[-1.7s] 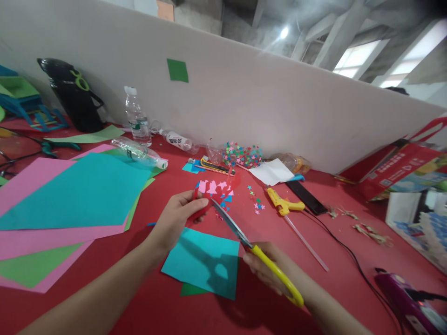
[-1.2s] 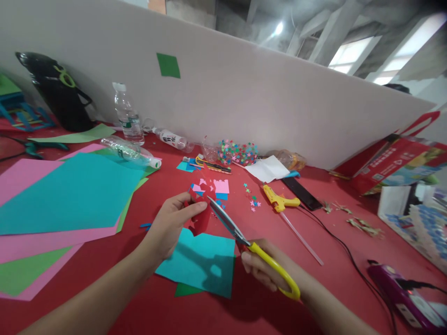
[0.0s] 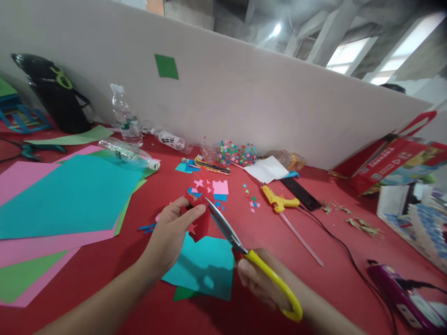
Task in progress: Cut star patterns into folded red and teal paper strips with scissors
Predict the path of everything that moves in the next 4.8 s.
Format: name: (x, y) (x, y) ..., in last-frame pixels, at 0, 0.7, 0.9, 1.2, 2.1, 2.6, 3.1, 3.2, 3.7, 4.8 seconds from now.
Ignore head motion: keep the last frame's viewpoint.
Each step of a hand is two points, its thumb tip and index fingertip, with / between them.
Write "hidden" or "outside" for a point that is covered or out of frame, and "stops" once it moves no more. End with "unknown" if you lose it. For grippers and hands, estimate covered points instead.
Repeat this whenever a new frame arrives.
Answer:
red paper strip: (200, 210) (201, 208) (201, 208) (208, 186) (207, 193) (205, 196) (203, 198) (205, 200) stops
left hand: (206, 205)/(205, 204) (206, 205)/(204, 207) (206, 204)/(206, 203) (204, 204)/(195, 211) (199, 202)/(204, 215) (199, 200)/(202, 209) (200, 205)/(202, 215) (200, 206)/(202, 214) (201, 207)/(201, 213) (203, 204)/(201, 209)
right hand: (235, 260)/(245, 284) (231, 260)/(243, 279) (232, 257)/(245, 274) (233, 255)/(246, 271) (228, 258)/(244, 274) (232, 259)/(244, 274) (235, 262)/(244, 276) (237, 261)/(244, 278) stops

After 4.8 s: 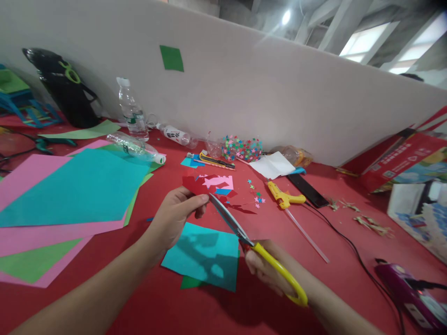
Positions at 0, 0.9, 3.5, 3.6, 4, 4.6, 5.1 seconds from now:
red paper strip: (212, 195) (211, 190) (212, 190) (206, 186) (208, 185) (208, 184) (212, 177)

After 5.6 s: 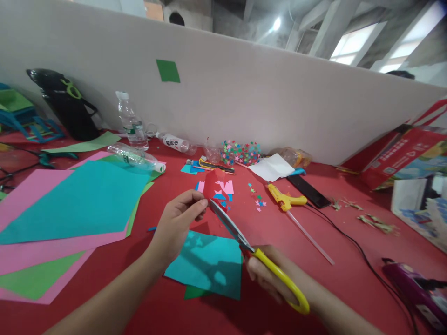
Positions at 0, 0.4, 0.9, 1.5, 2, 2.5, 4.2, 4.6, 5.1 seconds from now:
yellow-handled scissors: (256, 252) (257, 253) (257, 252) (257, 252) (257, 252) (254, 253) hidden (254, 257) (252, 260)
red paper strip: (214, 184) (214, 185) (214, 188) (213, 189) (210, 196) (210, 192) (214, 194) (217, 194) (219, 193)
right hand: (242, 260)/(254, 276) (243, 259)/(255, 274) (243, 259)/(258, 277) (243, 257)/(256, 275) (243, 258)/(254, 279) (237, 259)/(245, 282) unknown

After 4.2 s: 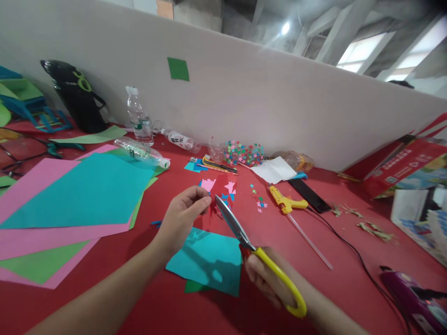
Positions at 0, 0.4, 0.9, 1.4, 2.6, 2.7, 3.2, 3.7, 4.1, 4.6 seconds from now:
red paper strip: (219, 192) (222, 192) (224, 191) (222, 196) (223, 205) (222, 204) (223, 203) (224, 203) (224, 204) (227, 197)

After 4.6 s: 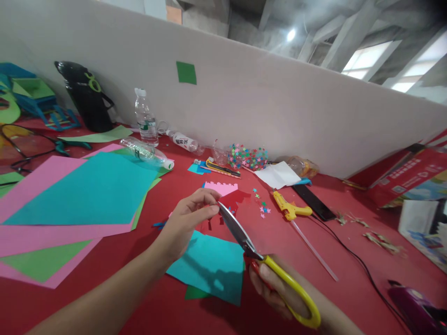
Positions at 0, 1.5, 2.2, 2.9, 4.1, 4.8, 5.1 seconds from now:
yellow-handled scissors: (265, 260) (260, 261) (258, 262) (276, 236) (275, 222) stops
red paper strip: (232, 201) (224, 205) (224, 205) (228, 231) (248, 243) stops
left hand: (218, 207)/(214, 212) (219, 207)/(213, 213) (218, 207)/(213, 214) (232, 221)/(224, 224) (242, 225)/(237, 230) (227, 205)/(226, 208) (225, 215)/(224, 209)
right hand: (253, 265)/(255, 290) (246, 265)/(252, 293) (242, 266)/(255, 290) (259, 239)/(263, 255) (263, 234)/(273, 248) (262, 240)/(274, 248) (261, 239)/(270, 245)

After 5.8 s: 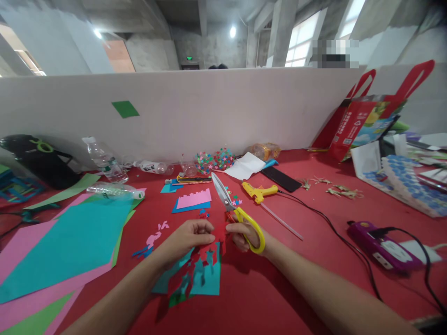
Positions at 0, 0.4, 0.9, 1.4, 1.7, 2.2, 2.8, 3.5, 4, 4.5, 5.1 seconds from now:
yellow-handled scissors: (236, 211) (241, 207) (240, 207) (241, 206) (236, 209) (246, 202) (229, 224) (241, 212) (228, 235) (225, 240) (223, 242)
red paper strip: (203, 248) (180, 233) (139, 246) (128, 252) stops
small teal paper sheet: (189, 270) (189, 270) (189, 270) (188, 269) (190, 270) (199, 263) (200, 267) (212, 213) (154, 191) (138, 192) (163, 197)
left hand: (216, 236)/(213, 236) (190, 218)/(186, 218) (162, 235)/(167, 225) (189, 263)/(191, 250) (201, 247)/(198, 244) (189, 247)/(193, 243) (199, 237)/(208, 223) (207, 230)/(208, 235) (174, 212)/(174, 213) (168, 211)/(167, 213) (184, 218)/(183, 220)
right hand: (225, 227)/(241, 239) (230, 218)/(240, 230) (229, 219)/(235, 226) (229, 219)/(236, 227) (225, 221)/(230, 231) (233, 214)/(240, 224) (225, 247)/(238, 246) (226, 222)/(239, 228) (221, 248)/(237, 243) (213, 252)/(234, 252) (212, 252)/(233, 257)

